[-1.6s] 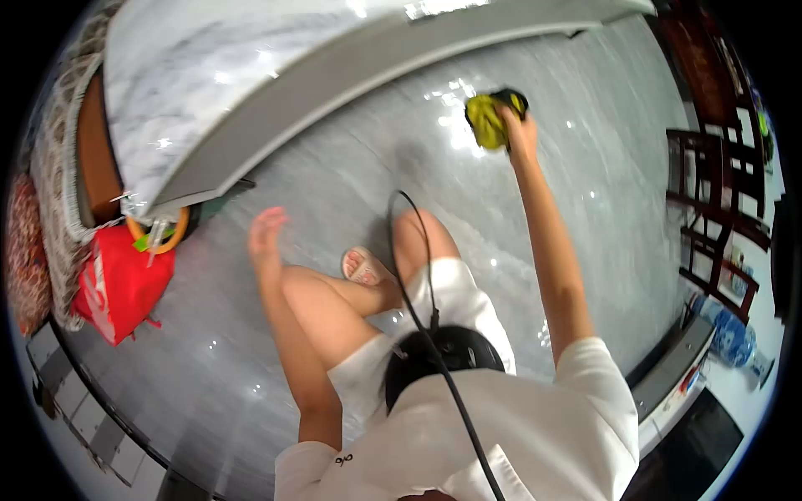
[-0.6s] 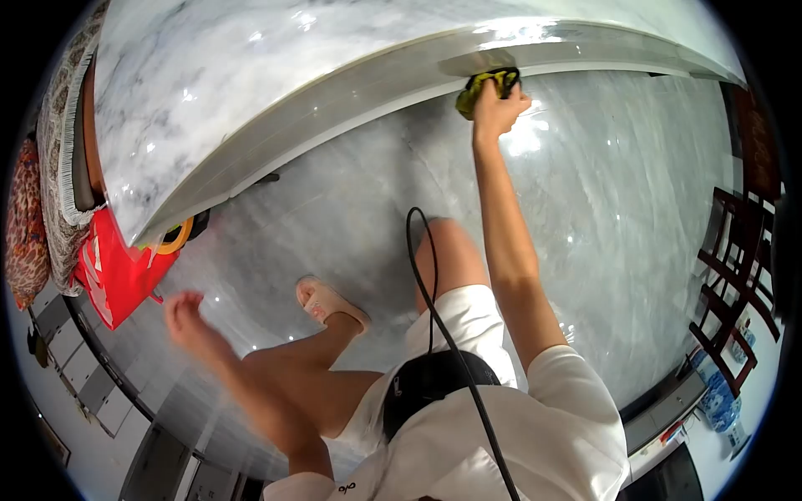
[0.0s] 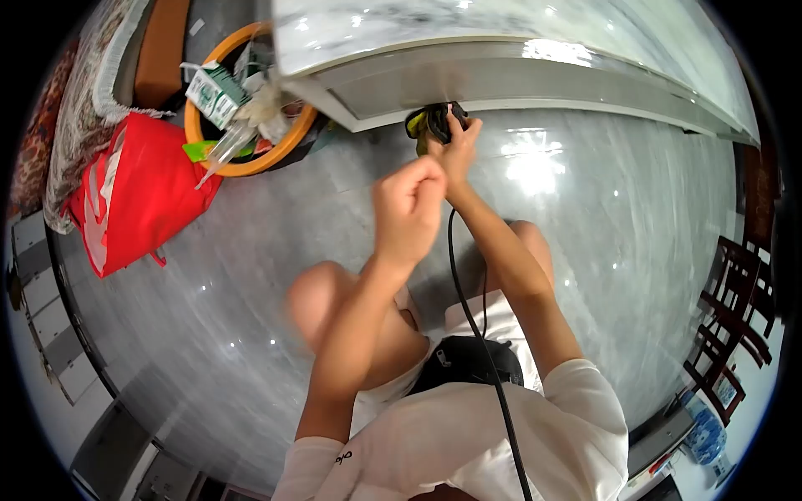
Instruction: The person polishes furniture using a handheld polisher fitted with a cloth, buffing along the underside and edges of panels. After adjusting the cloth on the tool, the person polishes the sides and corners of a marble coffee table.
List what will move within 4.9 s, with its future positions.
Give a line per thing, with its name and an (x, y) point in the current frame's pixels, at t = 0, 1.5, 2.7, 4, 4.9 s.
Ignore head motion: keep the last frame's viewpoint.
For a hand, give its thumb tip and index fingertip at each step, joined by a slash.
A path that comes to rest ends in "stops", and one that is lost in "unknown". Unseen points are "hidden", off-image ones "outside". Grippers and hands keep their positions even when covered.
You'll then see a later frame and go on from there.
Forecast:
yellow and dark gray cloth: (434, 124) (404, 162) (465, 142) (315, 121) (355, 140)
left hand: (426, 181)/(436, 193) (433, 218)/(439, 224) (453, 219)/(454, 226) (462, 244)/(448, 253) (424, 243)/(405, 253)
right hand: (430, 130)/(448, 106) (417, 158)/(405, 134) (464, 155)/(460, 132) (326, 119)/(314, 81) (362, 146)/(348, 112)

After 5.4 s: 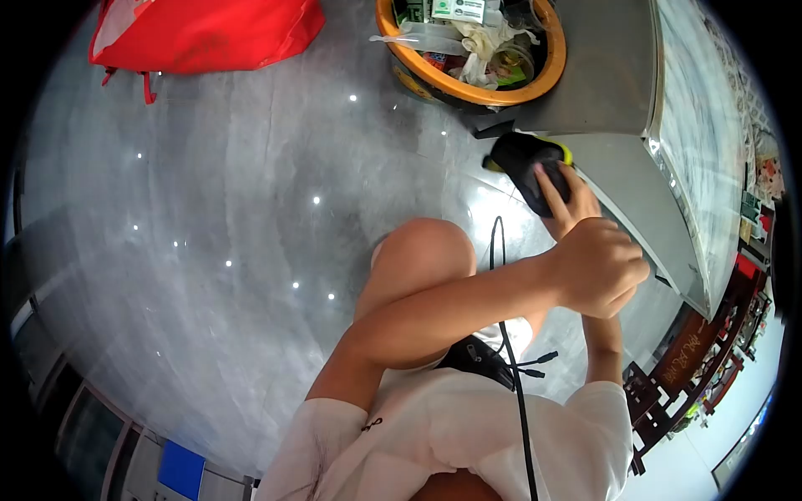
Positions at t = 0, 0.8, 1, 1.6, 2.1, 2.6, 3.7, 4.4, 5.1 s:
yellow and dark gray cloth: (531, 167) (623, 244) (601, 220) (561, 89) (552, 52) (560, 61) (511, 113) (513, 94) (522, 94)
trash bin with orange rim: (471, 40) (435, 41) (346, 80) (244, 188) stops
left hand: (622, 278)/(615, 278) (389, 82)/(382, 73) (297, 158)/(291, 142) (276, 291)/(278, 281) (399, 262)/(397, 261) (392, 262)/(387, 259) (391, 256)/(389, 250) (390, 260)/(388, 255) (391, 258)/(390, 248)
right hand: (552, 198)/(536, 171) (631, 272)/(626, 263) (613, 247)/(603, 239) (572, 80)/(557, 50) (557, 62)/(548, 43) (559, 66)/(553, 54) (522, 113)/(517, 113) (519, 100)/(514, 100) (528, 87)/(523, 93)

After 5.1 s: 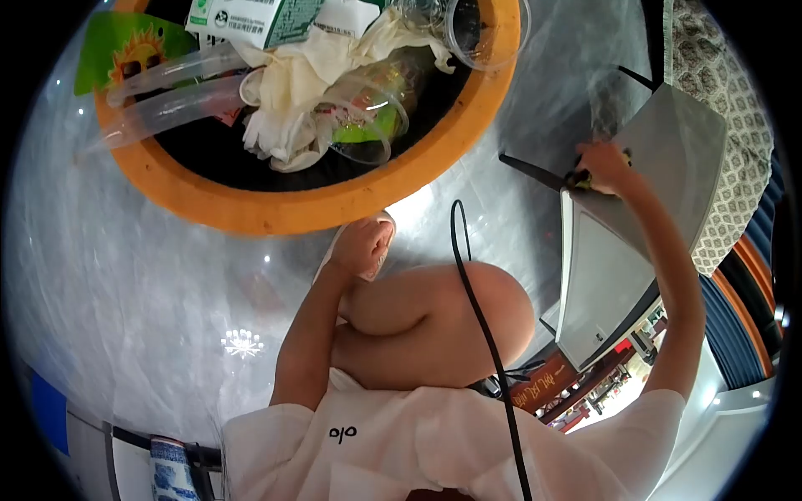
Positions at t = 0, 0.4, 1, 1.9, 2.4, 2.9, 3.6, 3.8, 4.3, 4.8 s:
yellow and dark gray cloth: (589, 172) (587, 178) (602, 158) (588, 178) (589, 172) (612, 158) (597, 171) (619, 152) (633, 147) (667, 288)
left hand: (384, 242)/(387, 231) (383, 242)/(388, 234) (382, 241)/(385, 233) (383, 241)/(384, 237) (384, 240)/(388, 232) (382, 241)/(387, 233) (384, 240)/(389, 231) (384, 240)/(388, 233) (381, 242)/(385, 236) (406, 243)/(403, 240)
right hand: (599, 173)/(588, 170) (587, 187)/(575, 185) (590, 166)/(583, 163) (597, 171)/(590, 163) (588, 176)/(578, 173) (596, 157)/(591, 150) (596, 168)/(590, 163) (598, 155)/(590, 150) (611, 160)/(608, 155) (666, 295)/(687, 272)

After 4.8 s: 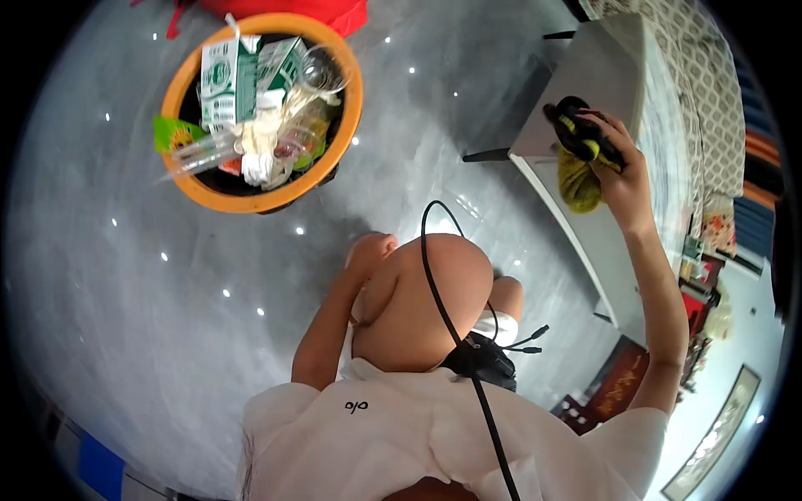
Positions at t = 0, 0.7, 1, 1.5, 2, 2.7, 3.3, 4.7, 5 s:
yellow and dark gray cloth: (580, 149) (551, 219) (622, 263) hidden hidden hidden hidden (659, 7) (569, 40)
left hand: (393, 246)/(390, 245) (561, 207)/(551, 198) (627, 257)/(619, 229) unknown
right hand: (591, 159)/(582, 119) (652, 309)/(644, 247) (660, 367)/(655, 349) (603, 433)/(594, 434) (763, 248)/(754, 242) unknown

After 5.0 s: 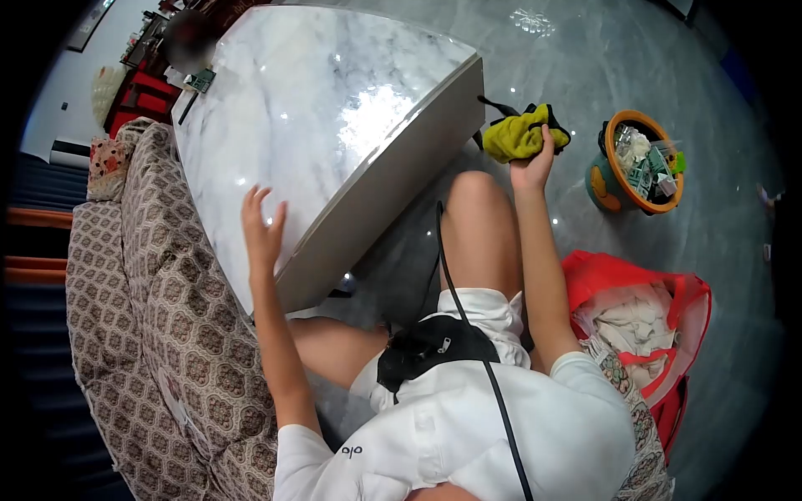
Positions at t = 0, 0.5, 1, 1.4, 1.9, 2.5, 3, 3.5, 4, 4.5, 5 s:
yellow and dark gray cloth: (523, 134) (423, 142) (458, 117) (465, 108) (431, 143) (438, 129) (443, 125) (411, 162) (445, 150) (434, 156) (426, 158)
left hand: (280, 204)/(268, 189) (276, 224)/(268, 218) (274, 226)/(265, 221) (273, 226)/(263, 221) stops
right hand: (545, 126)/(535, 117) (413, 158)/(421, 129) (448, 126)/(450, 102) (456, 121)/(473, 90) (435, 169)/(425, 133) (436, 147)/(438, 122) (442, 136)/(456, 104) (398, 184)/(408, 146) (427, 161)/(434, 135) (432, 172)/(419, 141) (425, 170)/(412, 140)

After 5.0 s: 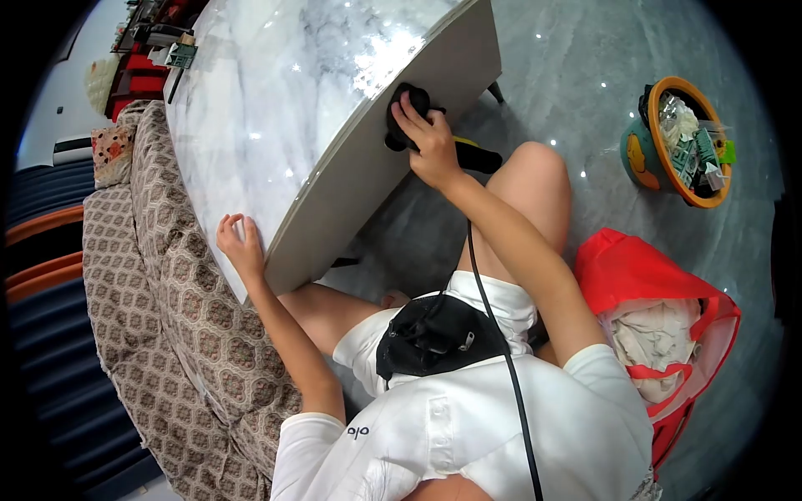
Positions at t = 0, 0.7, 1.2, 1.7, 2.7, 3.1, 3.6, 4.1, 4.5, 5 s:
yellow and dark gray cloth: (419, 125) (463, 69) (476, 66) (480, 61) (478, 61) (479, 63) (480, 74) (479, 68) stops
right hand: (419, 139)/(397, 104) (457, 79)/(429, 45) (476, 62)/(490, 34) (479, 57)/(490, 23) (479, 61)/(488, 26) (479, 61)/(492, 27) (484, 73)/(494, 39) (481, 63)/(497, 29) stops

